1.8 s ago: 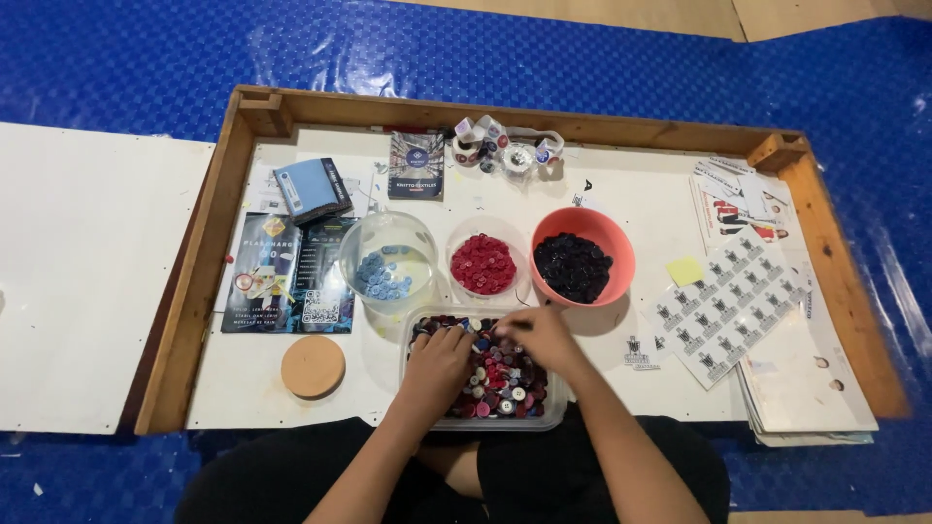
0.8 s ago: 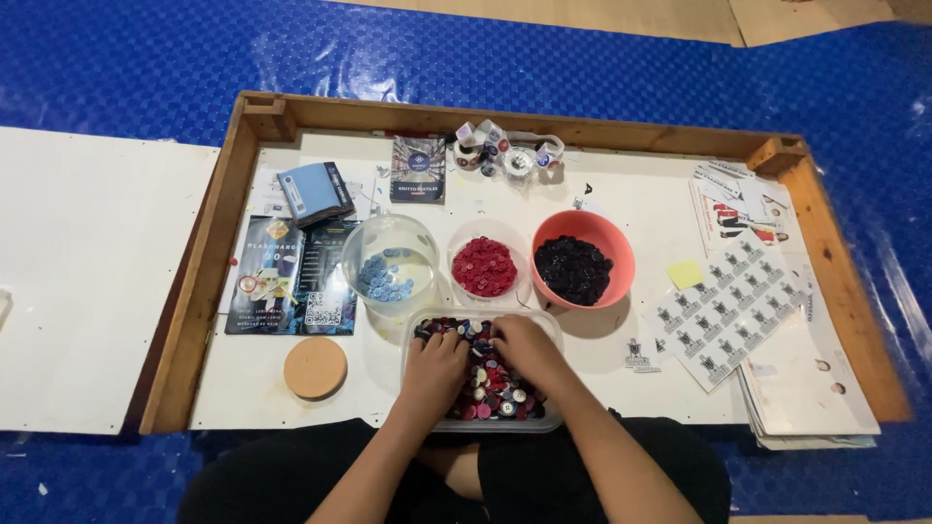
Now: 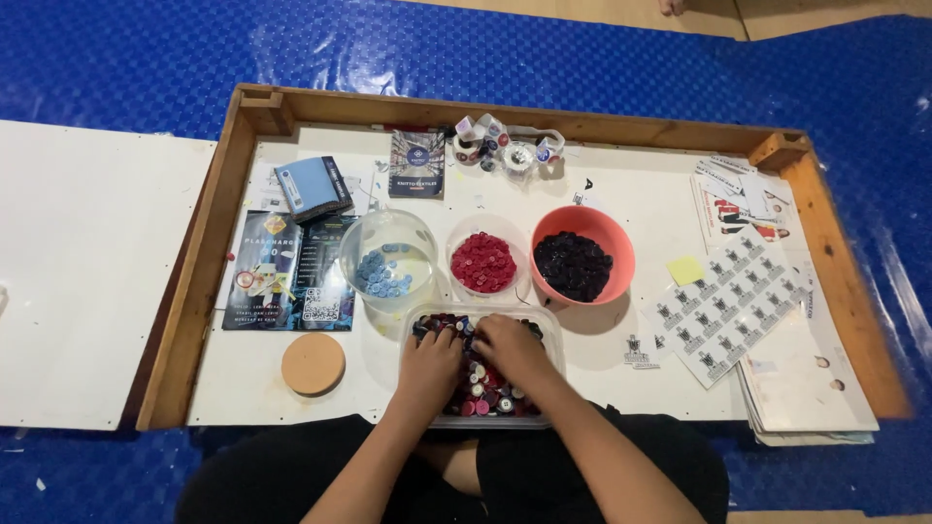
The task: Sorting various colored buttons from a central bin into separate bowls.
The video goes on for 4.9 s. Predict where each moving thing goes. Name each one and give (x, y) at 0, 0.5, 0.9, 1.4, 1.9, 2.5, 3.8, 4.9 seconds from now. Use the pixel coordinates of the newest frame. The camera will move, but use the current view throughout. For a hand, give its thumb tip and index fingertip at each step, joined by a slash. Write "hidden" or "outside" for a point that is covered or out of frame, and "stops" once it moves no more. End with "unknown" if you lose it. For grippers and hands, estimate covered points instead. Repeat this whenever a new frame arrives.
left hand: (453, 356)/(454, 349) (450, 363)/(452, 352) (449, 367)/(451, 351) (452, 362)/(452, 352) (455, 360)/(453, 351) (458, 360)/(458, 355) (475, 363)/(477, 347) (474, 379)/(475, 356)
right hand: (476, 342)/(475, 331) (481, 345)/(474, 333) (485, 347)/(481, 341) (494, 344)/(493, 337) (504, 337)/(503, 333) (502, 333)/(497, 327) (566, 282)/(560, 275) (510, 361)/(507, 355)

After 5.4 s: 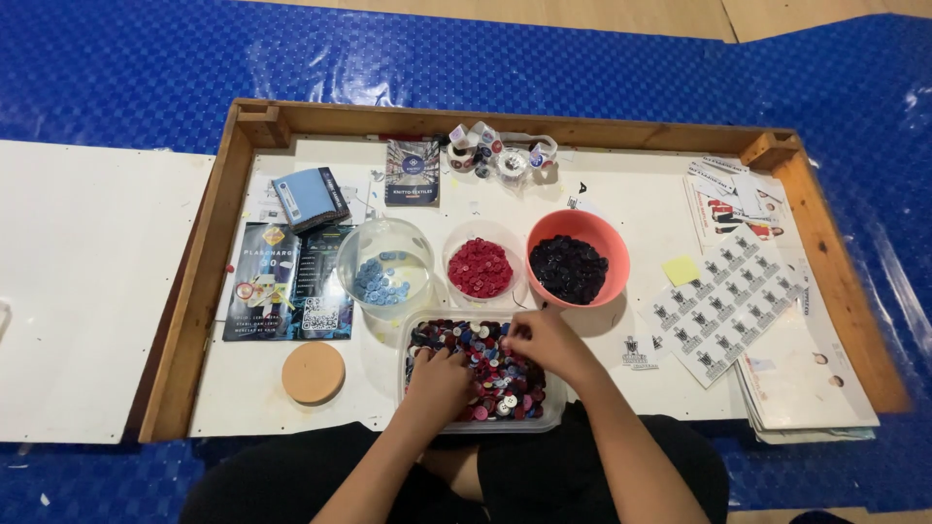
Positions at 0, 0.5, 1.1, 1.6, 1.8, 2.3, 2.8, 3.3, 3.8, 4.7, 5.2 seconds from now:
small black button: (507, 339) (579, 271) hidden hidden hidden hidden hidden hidden hidden hidden hidden
small black button: hidden hidden hidden hidden hidden (521, 327) (552, 281) hidden hidden hidden hidden
left hand: (467, 390)/(465, 379) (478, 387)/(478, 374) (459, 391)/(458, 371) (494, 408)/(493, 375) (493, 395)/(491, 381) (457, 376)/(452, 349) (483, 398)/(485, 380) (438, 380)/(438, 363) (477, 398)/(474, 386) (444, 349)/(448, 354) (459, 361)/(456, 353)
right hand: (505, 349)/(506, 345) (579, 282)/(580, 268) (504, 345)/(502, 339) (570, 292)/(566, 280) (530, 348)/(539, 355) (526, 328)/(518, 330) (558, 285)/(549, 280) (549, 302)/(539, 287) (478, 368)/(462, 346) (480, 358)/(478, 351) (468, 357)/(469, 362)

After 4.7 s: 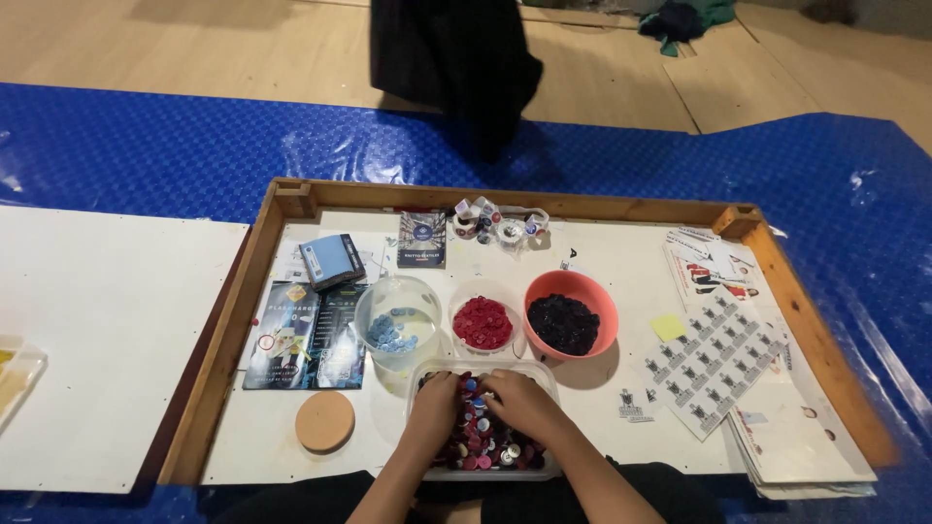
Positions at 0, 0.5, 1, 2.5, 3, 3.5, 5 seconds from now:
small black button: hidden (473, 389) (591, 319) hidden hidden hidden hidden
small black button: hidden hidden hidden (479, 376) (481, 376) (521, 345) hidden
left hand: (451, 394)/(455, 398) (465, 404)/(463, 396) (447, 393)/(454, 387) (481, 384)/(481, 381) (477, 384)/(479, 378) (472, 383)/(471, 377) (447, 398)/(453, 387)
right hand: (485, 399)/(484, 393) (475, 396)/(476, 400) (594, 322)/(590, 319) (481, 381)/(480, 373) (486, 377)/(484, 377) (527, 354)/(524, 345) (548, 337)/(547, 337)

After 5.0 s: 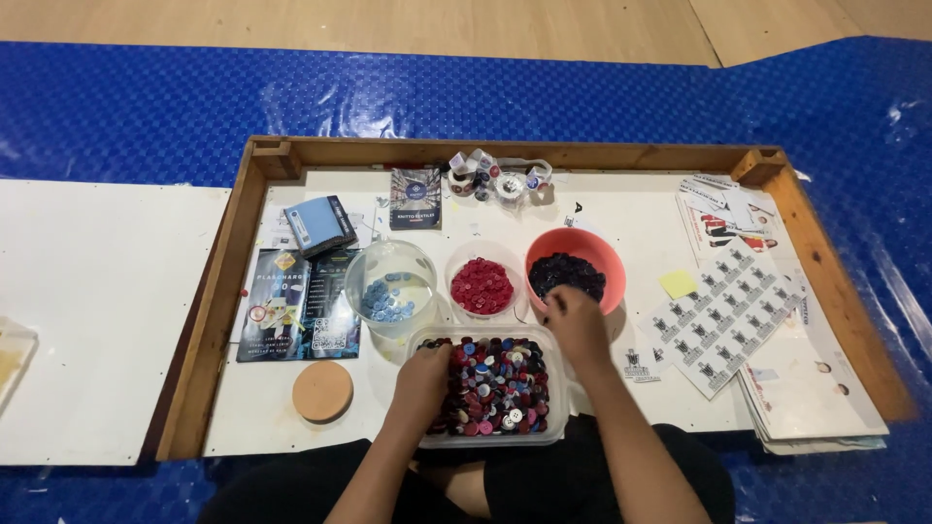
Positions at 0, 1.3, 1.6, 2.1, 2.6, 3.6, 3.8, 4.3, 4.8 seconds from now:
small black button: hidden (487, 340) (584, 283) hidden hidden hidden hidden hidden hidden
small black button: hidden hidden hidden hidden hidden hidden hidden (473, 354) (560, 292)
left hand: (442, 370)/(447, 358) (462, 362)/(463, 344) (447, 369)/(449, 361) (450, 367)/(448, 367) (457, 361)/(454, 358) (459, 365)/(455, 353) (464, 356)/(463, 344) (467, 359)/(468, 342) (423, 369)/(429, 370)
right hand: (547, 304)/(546, 303) (490, 344)/(487, 336) (586, 284)/(584, 285) (549, 296)/(544, 295) (509, 335)/(498, 327) (561, 302)/(560, 299) (488, 343)/(486, 334) (474, 357)/(473, 348) (559, 302)/(559, 293)

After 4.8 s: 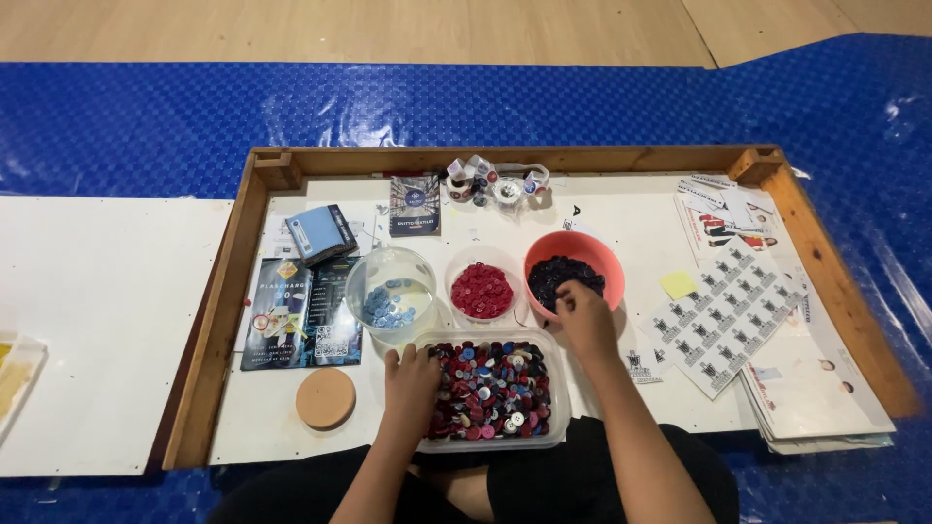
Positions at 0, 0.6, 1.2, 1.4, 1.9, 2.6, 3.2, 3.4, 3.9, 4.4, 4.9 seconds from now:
small black button: hidden hidden hidden (474, 357) (582, 288) hidden hidden hidden hidden hidden hidden
small black button: hidden hidden hidden hidden hidden hidden (465, 353) (467, 354) (488, 344) (570, 295) hidden
left hand: (424, 373)/(431, 374) (450, 368)/(446, 366) (465, 362)/(459, 363) (467, 363)/(462, 363) (448, 356)/(448, 356) (450, 357)/(452, 358) (460, 363)/(465, 351) (467, 362)/(470, 354) (463, 371)/(474, 354) (460, 363)/(463, 349) (420, 425)/(430, 374)
right hand: (558, 304)/(558, 296) (495, 344)/(488, 337) (483, 349)/(480, 333) (474, 360)/(472, 353) (583, 292)/(581, 289) (523, 320)/(517, 315) (466, 363)/(467, 353) (467, 360)/(469, 358) (485, 344)/(488, 347) (572, 301)/(573, 291) (477, 397)/(473, 392)

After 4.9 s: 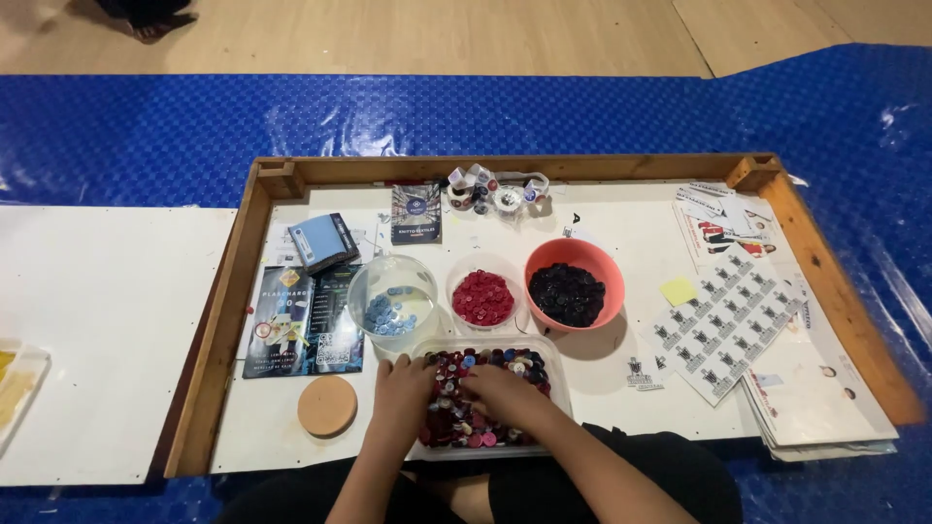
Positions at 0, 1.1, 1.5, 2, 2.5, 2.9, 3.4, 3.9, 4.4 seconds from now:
small black button: hidden (467, 365) (577, 284) hidden hidden hidden hidden hidden hidden
left hand: (420, 433)/(431, 381) (465, 379)/(464, 346) (438, 385)/(445, 372) (431, 395)/(436, 380) (449, 390)/(452, 387) (445, 380)/(449, 368) (442, 390)/(451, 385) (450, 394)/(457, 393) (444, 385)/(449, 385)
right hand: (478, 404)/(473, 399) (470, 364)/(472, 368) (587, 297)/(576, 282) (589, 303)/(566, 297) (486, 371)/(480, 374) (491, 370)/(488, 359) (484, 380)/(477, 370) (477, 395)/(475, 379) (483, 392)/(480, 381)

